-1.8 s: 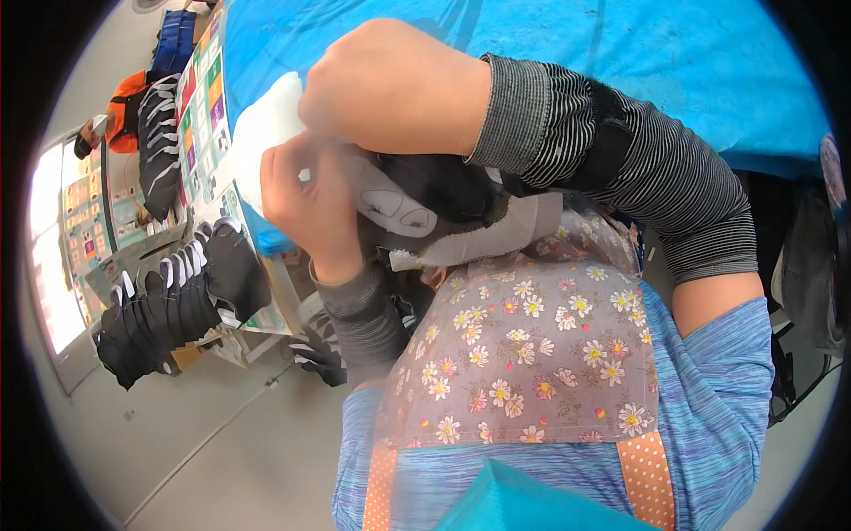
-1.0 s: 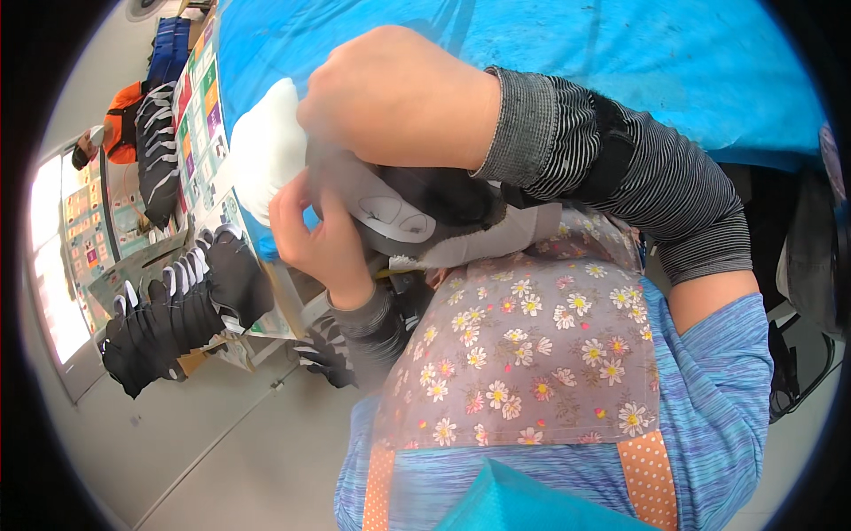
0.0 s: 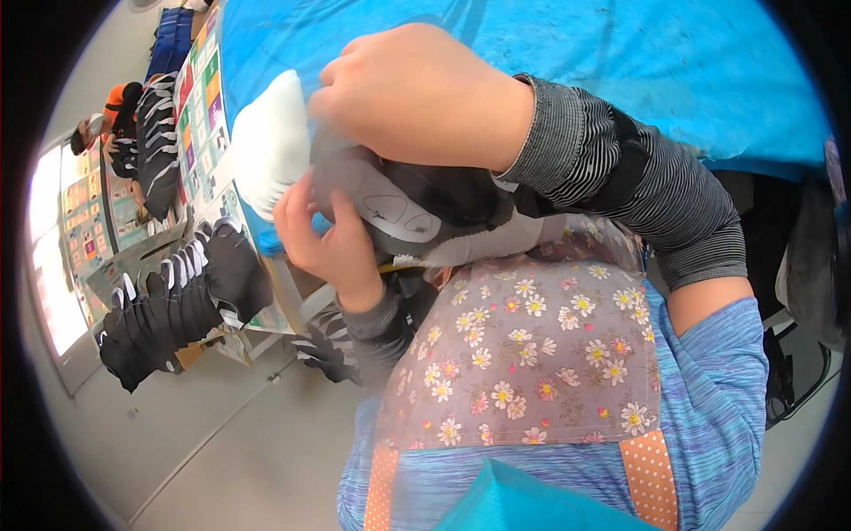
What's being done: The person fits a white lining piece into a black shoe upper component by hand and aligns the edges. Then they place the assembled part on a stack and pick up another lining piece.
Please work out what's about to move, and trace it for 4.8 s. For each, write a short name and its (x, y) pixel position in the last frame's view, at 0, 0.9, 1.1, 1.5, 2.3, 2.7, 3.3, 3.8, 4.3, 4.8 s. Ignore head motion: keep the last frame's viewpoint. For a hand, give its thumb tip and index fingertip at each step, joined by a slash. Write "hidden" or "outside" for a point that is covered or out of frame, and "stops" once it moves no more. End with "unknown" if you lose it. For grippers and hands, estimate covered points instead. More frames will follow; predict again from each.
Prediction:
black shoe upper: (432, 202) (447, 161) (455, 152) (465, 148) (469, 143) (469, 145) (466, 144) (457, 148) stops
left hand: (329, 170)/(311, 178) (336, 122)/(325, 109) (348, 108)/(337, 98) (358, 103)/(347, 92) (361, 105)/(349, 98) (356, 114)/(342, 105) (361, 108)/(342, 112) (344, 143)/(333, 139) (346, 150)/(313, 142) (359, 159)/(324, 147)
right hand: (358, 117)/(360, 113) (390, 52)/(399, 41) (407, 40)/(418, 32) (431, 36)/(448, 25) (474, 37)/(494, 30) (485, 45)/(501, 33) (487, 48)/(502, 36) (469, 60)/(487, 46) (462, 55)/(473, 26) (460, 80)/(461, 53)

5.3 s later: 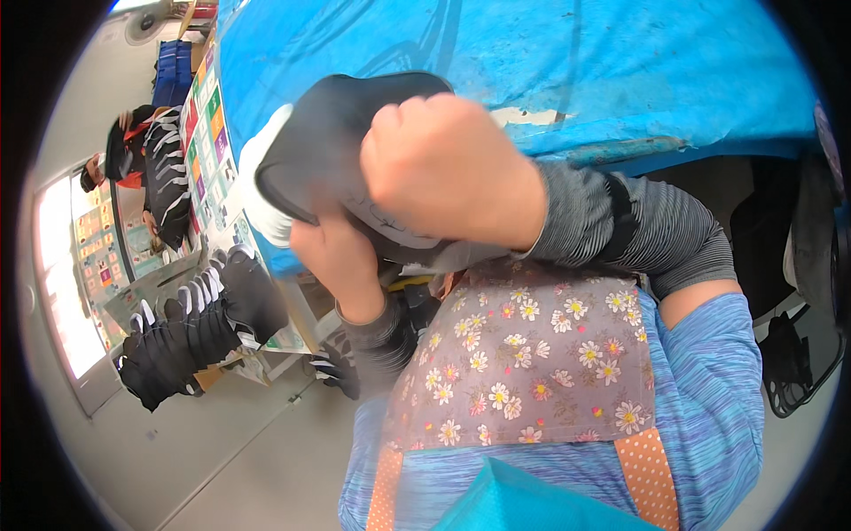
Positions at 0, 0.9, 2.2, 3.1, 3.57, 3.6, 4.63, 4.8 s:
black shoe upper: (366, 159) (368, 186) (436, 129) (269, 330) (150, 343) (153, 341) (220, 308) (242, 295)
left hand: (315, 180)/(332, 180) (297, 166)/(292, 146) (388, 113)/(345, 80) (291, 347)/(246, 350) (263, 291)/(243, 328) (260, 290)/(239, 324) (215, 346)/(211, 338) (224, 306)/(224, 297)
right hand: (396, 177)/(409, 169) (452, 36)/(402, 88) (436, 96)/(473, 106) (241, 293)/(238, 272) (122, 317)/(110, 313) (127, 316)/(114, 313) (198, 300)/(179, 273) (219, 299)/(205, 250)

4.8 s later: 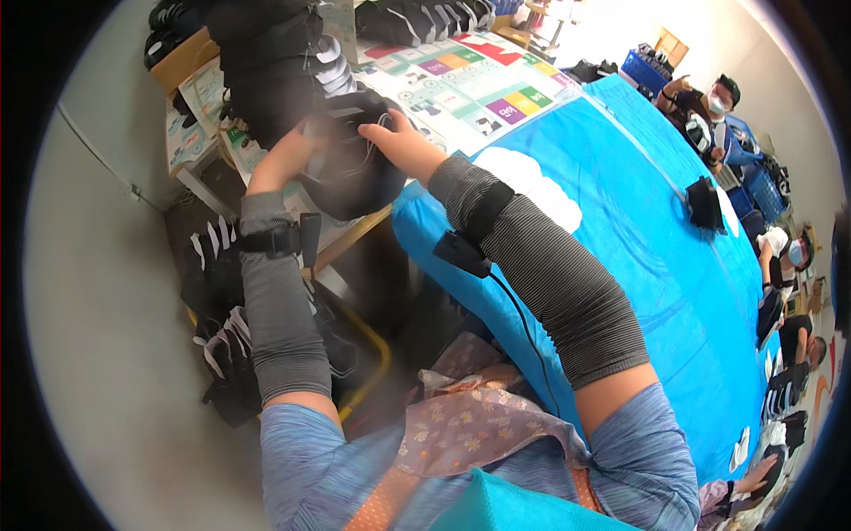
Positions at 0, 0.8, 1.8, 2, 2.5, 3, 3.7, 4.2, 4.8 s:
white lining piece: hidden hidden (578, 231) (578, 231) (584, 235) (663, 333) (705, 251) (706, 235) (703, 239)
left hand: (329, 127)/(325, 119) (317, 130)/(310, 135) (466, 174)/(456, 142) (531, 244)/(536, 208) (554, 225)/(551, 219) (660, 278)/(658, 293) (628, 275)/(621, 278) stops
right hand: (360, 134)/(397, 101) (390, 163)/(411, 155) (637, 405)/(638, 387) (622, 395)/(624, 380) (623, 388)/(623, 374) (662, 360)/(670, 346) (714, 239)/(711, 237) (714, 222)/(711, 219) (718, 227)/(716, 220)

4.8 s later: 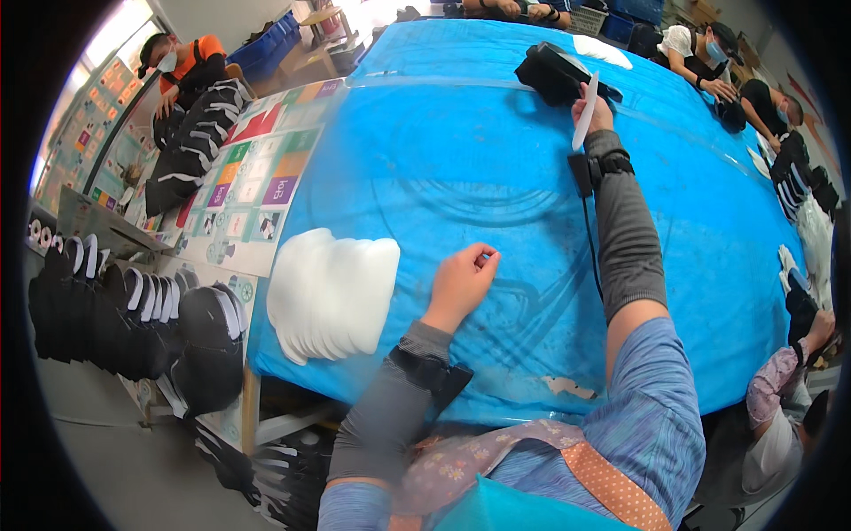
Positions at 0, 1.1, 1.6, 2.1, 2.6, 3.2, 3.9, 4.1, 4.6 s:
white lining piece: (585, 113) (669, 444) (626, 413) (574, 427) (569, 457) (564, 440) (590, 397) (575, 393) (586, 401)
black shoe upper: (565, 77) (641, 421) (641, 421) (641, 421) (641, 421) (641, 421) (598, 396) (603, 402) (602, 405)
black shoe upper: (543, 73) (430, 3) hidden hidden hidden hidden hidden hidden hidden
left hand: (499, 257)/(493, 257) (446, 247)/(454, 241) (578, 433)/(586, 421) (516, 382)/(487, 323) (592, 456)/(601, 401) (569, 450)/(561, 384) (499, 393)/(504, 325) (517, 399)/(520, 333) (528, 366)/(523, 340)
right hand: (591, 87)/(583, 81) (699, 389)/(676, 417) (700, 343)/(665, 368) (617, 437)/(601, 410) (577, 471)/(569, 460) (585, 446)/(615, 385) (593, 424)/(636, 355) (580, 417)/(617, 350) (586, 421)/(617, 365)

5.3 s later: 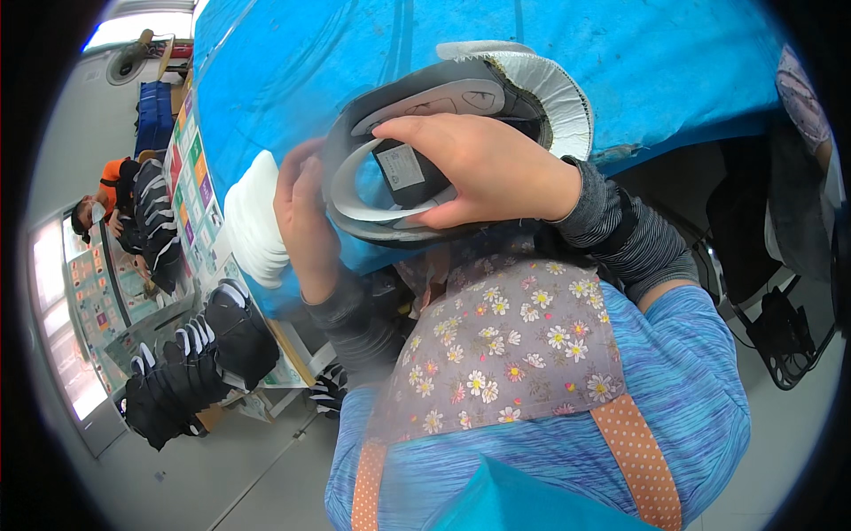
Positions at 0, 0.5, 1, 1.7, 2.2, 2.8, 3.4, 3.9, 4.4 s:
white lining piece: (342, 190) (340, 192) (333, 193) (331, 192) (322, 193) (329, 196) (319, 183) stops
black shoe upper: (452, 143) (451, 145) (449, 147) (451, 152) (438, 150) (436, 149) (437, 141) (436, 144) (436, 136)
left hand: (305, 164)/(325, 144) (308, 164)/(325, 143) (275, 181)/(318, 146) (348, 183)/(325, 160) (330, 184)/(316, 179) (316, 174)/(304, 188) (244, 230)/(298, 147) (252, 252)/(299, 154) (257, 242)/(302, 150)
right hand: (419, 211)/(382, 131) (416, 217)/(381, 135) (405, 221)/(380, 138) (406, 217)/(364, 139) (395, 220)/(347, 153) (397, 230)/(380, 192) (397, 220)/(378, 215) (393, 222)/(387, 220) (393, 227)/(386, 219)

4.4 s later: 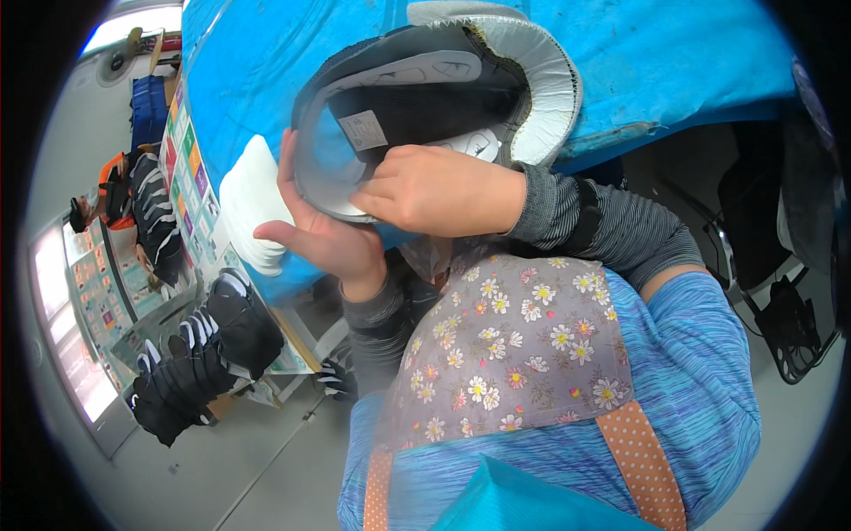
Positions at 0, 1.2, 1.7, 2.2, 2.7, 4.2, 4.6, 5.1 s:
white lining piece: (315, 170) (296, 140) hidden hidden hidden hidden hidden hidden
black shoe upper: (432, 113) (416, 112) (386, 87) (395, 107) (396, 111) (417, 154) (416, 169) (421, 167)
left hand: (245, 237)/(289, 134) (314, 153)/(297, 115) (356, 155)/(342, 140) (376, 170)/(408, 177) (354, 163)/(379, 187) (310, 133)/(305, 123) (313, 137)/(301, 129) (321, 118)/(312, 112)
right hand: (390, 211)/(383, 203) (428, 134)/(420, 58) (449, 96)/(463, 61) (460, 94)/(472, 67) (466, 99)/(473, 71) (469, 121)/(462, 37) (380, 89)/(353, 69) (388, 65)/(378, 62)

